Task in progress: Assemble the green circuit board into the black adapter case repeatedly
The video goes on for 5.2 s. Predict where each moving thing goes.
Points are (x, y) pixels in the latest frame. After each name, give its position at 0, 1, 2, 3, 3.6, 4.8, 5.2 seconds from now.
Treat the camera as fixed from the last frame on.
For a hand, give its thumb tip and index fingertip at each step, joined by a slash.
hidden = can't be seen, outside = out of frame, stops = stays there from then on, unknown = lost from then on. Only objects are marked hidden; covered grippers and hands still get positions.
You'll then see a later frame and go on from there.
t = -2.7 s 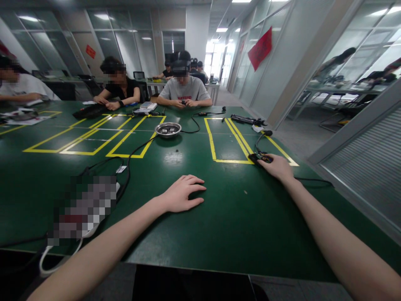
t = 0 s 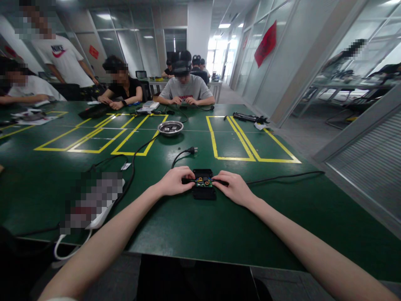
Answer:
green circuit board with attached cables: (204, 181) (204, 191) (203, 187) (204, 187) (204, 187) hidden hidden
black adapter case lid: (202, 174) (202, 174) (202, 174) (204, 176) (204, 176) (204, 184) (204, 184)
left hand: (193, 185)/(194, 183) (194, 194)/(191, 191) (190, 189)/(195, 188) (193, 177)/(194, 178) (193, 177)/(193, 177) (195, 186)/(191, 186) (199, 185)/(197, 184)
right hand: (212, 183)/(210, 184) (214, 190)/(214, 193) (217, 188)/(214, 190) (213, 180)/(213, 177) (213, 179)/(213, 176) (212, 189)/(216, 188) (209, 189)/(207, 184)

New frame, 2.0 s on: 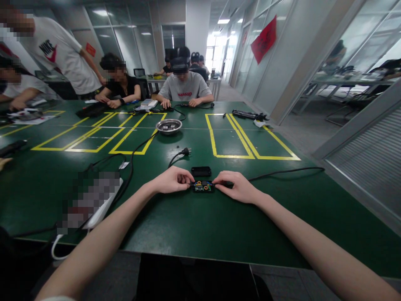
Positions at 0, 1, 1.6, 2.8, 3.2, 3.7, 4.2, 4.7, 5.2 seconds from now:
black adapter case lid: (201, 171) (203, 174) (203, 174) (203, 182) (203, 183) (203, 183) (206, 182) stops
left hand: (189, 188)/(194, 186) (192, 175)/(193, 176) (192, 175)/(192, 175) (194, 184)/(190, 185) (198, 183)/(196, 183) (200, 184)/(197, 184) (206, 188)/(190, 190) (204, 190)/(197, 187) (202, 186)/(199, 183)
right hand: (216, 186)/(213, 188) (212, 178)/(212, 175) (211, 177)/(212, 174) (211, 187)/(215, 186) (208, 187)/(206, 182) (204, 188)/(204, 186) (204, 194)/(205, 187) (204, 192)/(204, 187) (204, 190)/(199, 177)

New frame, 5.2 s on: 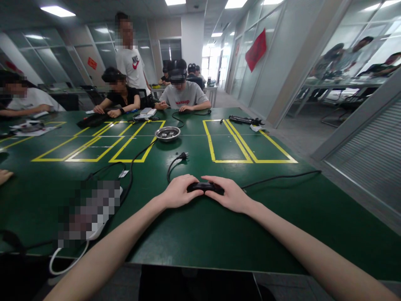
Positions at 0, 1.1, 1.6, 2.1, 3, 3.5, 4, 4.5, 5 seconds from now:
green circuit board with attached cables: hidden hidden hidden hidden (283, 152) (251, 172) (207, 200) (205, 193) (203, 191)
black adapter case base: (206, 190) (255, 158) (267, 155) (268, 155) (269, 156) (250, 173) (205, 212) (205, 204) (205, 204)
black adapter case lid: (206, 186) (255, 155) (268, 152) (274, 151) (286, 151) (251, 169) (202, 194) (204, 181) (204, 181)
left hand: (202, 192)/(199, 189) (200, 194)/(205, 186) (200, 195)/(205, 187) (200, 195)/(205, 188) (200, 196)/(203, 190) (200, 196)/(204, 190) (204, 207)/(202, 195) (203, 207)/(204, 189) (202, 199)/(205, 188)
right hand: (205, 196)/(199, 183) (252, 160)/(254, 151) (264, 157)/(270, 152) unknown

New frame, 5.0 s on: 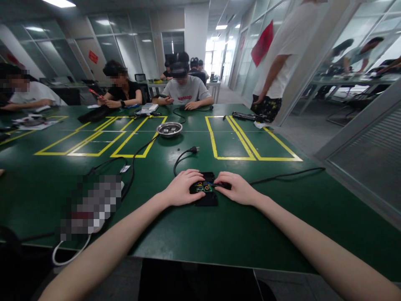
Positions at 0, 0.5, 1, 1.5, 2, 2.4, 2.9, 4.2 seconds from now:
green circuit board with attached cables: (204, 187) (203, 185) (204, 185) (205, 196) (204, 191) (204, 186) stops
black adapter case base: (206, 201) (206, 201) (206, 201) (206, 201) (205, 193) (204, 189) stops
left hand: (203, 196)/(206, 184) (194, 186)/(193, 185) (196, 186)/(193, 187) (197, 199)/(195, 197) (194, 192)/(193, 193) (192, 187)/(192, 190) (193, 178)/(193, 177) (191, 178)/(193, 179)
right hand: (215, 188)/(214, 190) (215, 186)/(212, 187) (215, 184)/(211, 186) (217, 194)/(215, 196) (219, 194)/(216, 194) (219, 188)/(215, 191) (213, 178)/(211, 176) (212, 178)/(215, 179)

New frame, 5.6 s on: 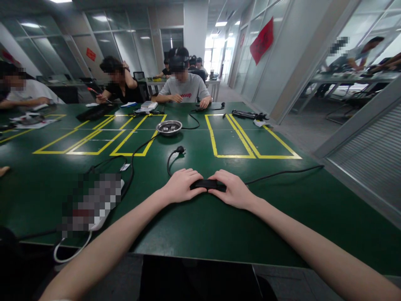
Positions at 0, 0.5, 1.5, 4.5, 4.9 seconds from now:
black adapter case base: (207, 187) (208, 185) (211, 186) hidden (259, 154)
black adapter case lid: (207, 183) (208, 181) (211, 183) hidden (275, 150)
left hand: (206, 191)/(200, 186) (206, 189)/(204, 182) (206, 191)/(205, 182) (204, 194)/(209, 185) (204, 194)/(208, 186)

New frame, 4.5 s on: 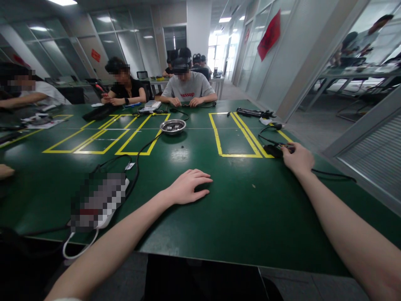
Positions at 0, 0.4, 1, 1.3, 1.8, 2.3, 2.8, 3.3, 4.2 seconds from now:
green circuit board with attached cables: hidden (277, 150) (208, 193) (210, 189) (208, 187) (205, 184) (205, 181) (206, 181) (205, 189)
black adapter case base: hidden (266, 153) (207, 208) (207, 208) (207, 208) (208, 201) (207, 198) (207, 198) (205, 193)
black adapter case lid: hidden (282, 149) (203, 188) (207, 183) (206, 175) (204, 174) stops
left hand: (208, 193)/(214, 185) (208, 193)/(213, 186) (211, 205)/(205, 190) (209, 208)/(211, 181) (210, 204)/(212, 178) (209, 202)/(209, 176) (206, 198)/(209, 178) (197, 181)/(198, 177) (197, 193)/(195, 192)

